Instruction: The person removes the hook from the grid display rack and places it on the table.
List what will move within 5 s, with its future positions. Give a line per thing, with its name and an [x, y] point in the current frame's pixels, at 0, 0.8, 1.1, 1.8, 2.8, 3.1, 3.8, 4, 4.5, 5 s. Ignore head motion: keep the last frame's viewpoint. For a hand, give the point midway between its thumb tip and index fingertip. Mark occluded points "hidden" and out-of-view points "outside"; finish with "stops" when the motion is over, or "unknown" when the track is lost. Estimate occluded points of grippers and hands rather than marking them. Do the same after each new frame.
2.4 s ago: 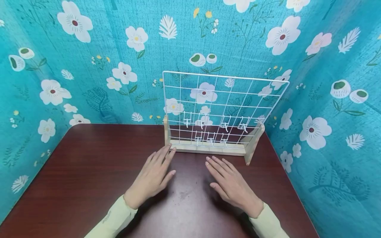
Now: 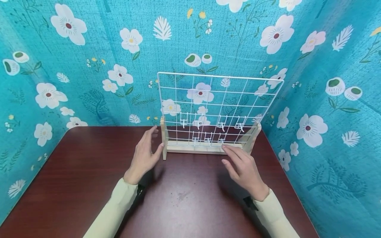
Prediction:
left hand: [163, 135] [162, 124] [162, 123] [163, 119] stops
right hand: [225, 154] [234, 148] [238, 145] [245, 138] [245, 131] stops

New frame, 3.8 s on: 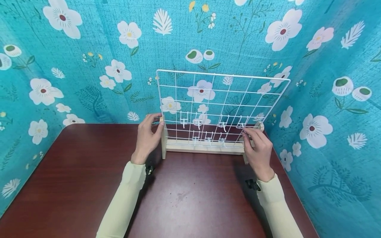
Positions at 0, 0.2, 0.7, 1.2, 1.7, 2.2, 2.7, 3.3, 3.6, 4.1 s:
white wire hook: [242, 124] [242, 124] [242, 124] [242, 125] [243, 124] [244, 123] [245, 122] [243, 125] [242, 127] [239, 134]
right hand: [246, 131] [247, 130] [248, 130] [249, 129] [250, 128] [251, 127] [251, 128] [251, 131] [251, 133] [246, 139]

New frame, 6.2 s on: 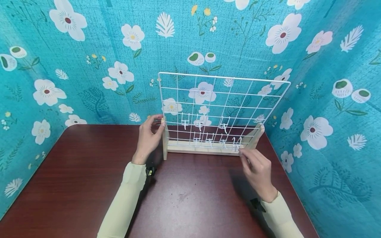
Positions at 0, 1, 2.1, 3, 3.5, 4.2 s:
white wire hook: [236, 145] [234, 148] [230, 150] [227, 151] [225, 151] [223, 151]
right hand: [243, 152] [241, 153] [237, 155] [234, 156] [232, 156] [230, 156]

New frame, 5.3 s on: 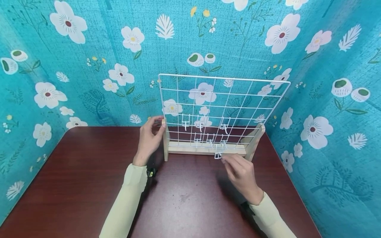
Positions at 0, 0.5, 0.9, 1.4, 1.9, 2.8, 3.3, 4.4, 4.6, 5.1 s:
white wire hook: [218, 154] [216, 155] [215, 155] [214, 155] [210, 156] [206, 158] [204, 159] [200, 161] [199, 161] [197, 162]
right hand: [226, 159] [223, 160] [222, 159] [220, 160] [217, 160] [213, 162] [211, 163] [207, 165] [206, 164] [204, 165]

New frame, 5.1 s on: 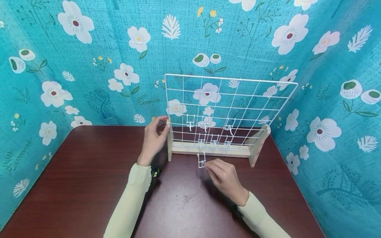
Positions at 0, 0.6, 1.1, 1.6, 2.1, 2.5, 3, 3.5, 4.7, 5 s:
white wire hook: [201, 163] [199, 163] [198, 163] [198, 165] [198, 166] [198, 167] [198, 168] [197, 170] [191, 167] [192, 165]
right hand: [208, 166] [206, 166] [205, 166] [204, 167] [203, 168] [203, 169] [202, 169] [201, 169] [199, 170] [198, 171]

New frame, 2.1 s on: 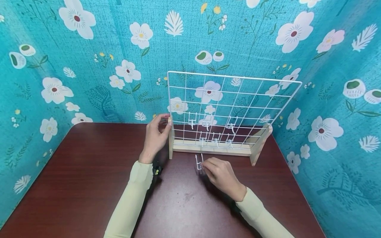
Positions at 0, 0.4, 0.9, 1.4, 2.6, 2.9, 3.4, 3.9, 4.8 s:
white wire hook: [199, 165] [199, 165] [200, 167] [199, 168] [193, 165] [194, 164] [192, 165] [189, 167] [188, 168]
right hand: [205, 166] [204, 167] [204, 167] [202, 168] [200, 168] [200, 169] [195, 173] [193, 175] [190, 177]

